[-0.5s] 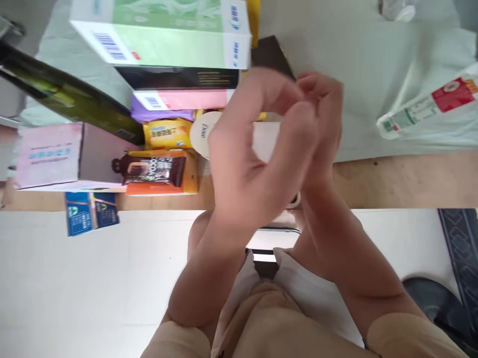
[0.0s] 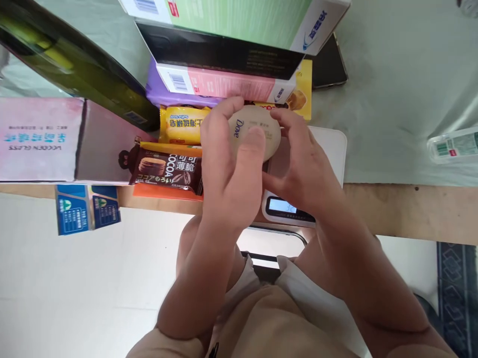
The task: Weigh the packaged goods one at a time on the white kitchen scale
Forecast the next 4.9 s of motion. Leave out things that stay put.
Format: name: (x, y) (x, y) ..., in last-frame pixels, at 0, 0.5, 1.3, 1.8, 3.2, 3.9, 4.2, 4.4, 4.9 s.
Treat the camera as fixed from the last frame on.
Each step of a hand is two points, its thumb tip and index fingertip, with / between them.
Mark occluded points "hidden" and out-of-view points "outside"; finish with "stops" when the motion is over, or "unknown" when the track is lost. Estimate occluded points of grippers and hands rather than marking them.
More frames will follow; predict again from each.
white Dove jar: (254, 136) (253, 131) (355, 142) (355, 142) (475, 125) (434, 120) (424, 129) stops
brown cocoa biscuit packet: (169, 169) (169, 169) (169, 169) (169, 169) (169, 169) (169, 169) (169, 169) (169, 169) (221, 185)
right hand: (251, 172)/(265, 116) (252, 166)/(264, 109) (398, 182)/(415, 111) (448, 163)/(420, 121) (407, 141)/outside (388, 133)/(462, 115) (374, 145)/(426, 98) (246, 189)/(242, 165) (203, 200)/(197, 173)

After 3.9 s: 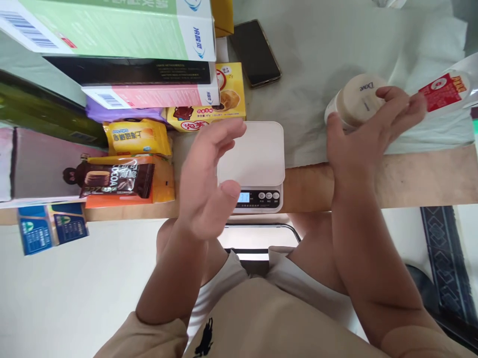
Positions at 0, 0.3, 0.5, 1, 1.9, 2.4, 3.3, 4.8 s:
brown cocoa biscuit packet: (117, 178) (117, 178) (117, 178) (176, 187) (261, 157) (260, 158) (299, 139) (288, 175)
left hand: (230, 199)/(247, 125) (76, 171)/(94, 154) (43, 158)/(102, 164) (54, 163)/(95, 172) (238, 142)/(240, 150) (234, 142)/(233, 146) (225, 149)/(229, 154) (84, 133)/(116, 142)
right hand: (326, 120)/(373, 95) (267, 136)/(297, 91) (174, 190)/(161, 169) (153, 206)/(140, 183) (265, 173)/(265, 146) (286, 156)/(284, 132) (294, 155)/(295, 127) (152, 177)/(148, 146)

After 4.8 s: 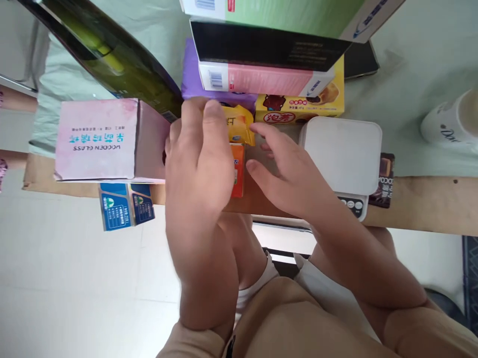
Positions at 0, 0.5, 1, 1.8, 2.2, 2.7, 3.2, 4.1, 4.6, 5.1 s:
yellow wrapped soap bar: (235, 123) (240, 118) (310, 98) (383, 145) (379, 147) (379, 147) (377, 150) (428, 165) (408, 177) (437, 175)
left hand: (218, 103)/(225, 119) (243, 106)/(238, 120) (269, 87)/(282, 96) (354, 105)/(363, 130) (335, 112)/(350, 124) (331, 126)/(340, 154) (356, 125)/(352, 129) (436, 107)/(409, 127) (425, 105)/(387, 130) (343, 86)/(374, 112)
right hand: (247, 162)/(241, 129) (247, 163)/(239, 125) (320, 144)/(331, 99) (388, 166)/(379, 163) (415, 168)/(427, 147) (396, 168)/(415, 143) (350, 172)/(376, 135) (396, 176)/(435, 149) (412, 175)/(412, 157) (353, 164)/(348, 151)

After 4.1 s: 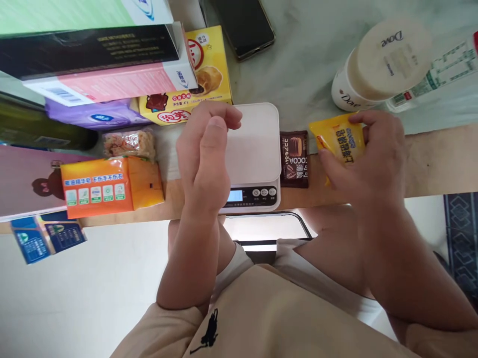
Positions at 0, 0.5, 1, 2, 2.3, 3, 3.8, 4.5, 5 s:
yellow wrapped soap bar: (340, 141) (325, 156) (322, 161) stops
pastry in clear wrapper: (128, 145) (128, 145) (128, 145) (142, 141) (222, 144) (229, 142) (240, 142) (318, 135) (307, 143)
left hand: (216, 105)/(243, 122) (202, 105)/(224, 129) (2, 126)/(78, 143) unknown
right hand: (320, 156)/(344, 122) (327, 155)/(330, 134) (223, 166)/(216, 153) (176, 161)/(153, 150) (253, 161)/(240, 152) (295, 153)/(288, 138) (257, 157)/(251, 129) (320, 154)/(321, 138) (296, 168)/(314, 145)

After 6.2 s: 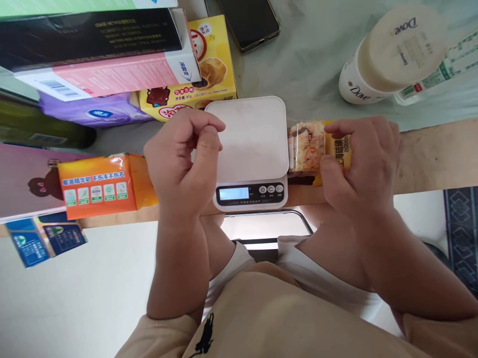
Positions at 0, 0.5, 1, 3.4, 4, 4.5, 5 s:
orange soap multipack: (103, 186) (103, 186) (115, 191) (248, 131) stops
right hand: (326, 160)/(320, 135) (190, 203)/(170, 177) (142, 204)/(105, 170) (306, 168)/(321, 87) (321, 162)/(322, 105) (314, 160)/(316, 109) (311, 152)/(318, 82)

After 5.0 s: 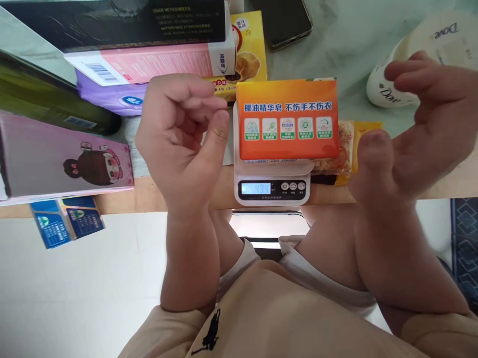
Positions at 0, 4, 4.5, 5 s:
right hand: (357, 143)/(378, 72) (302, 66)/outside unknown

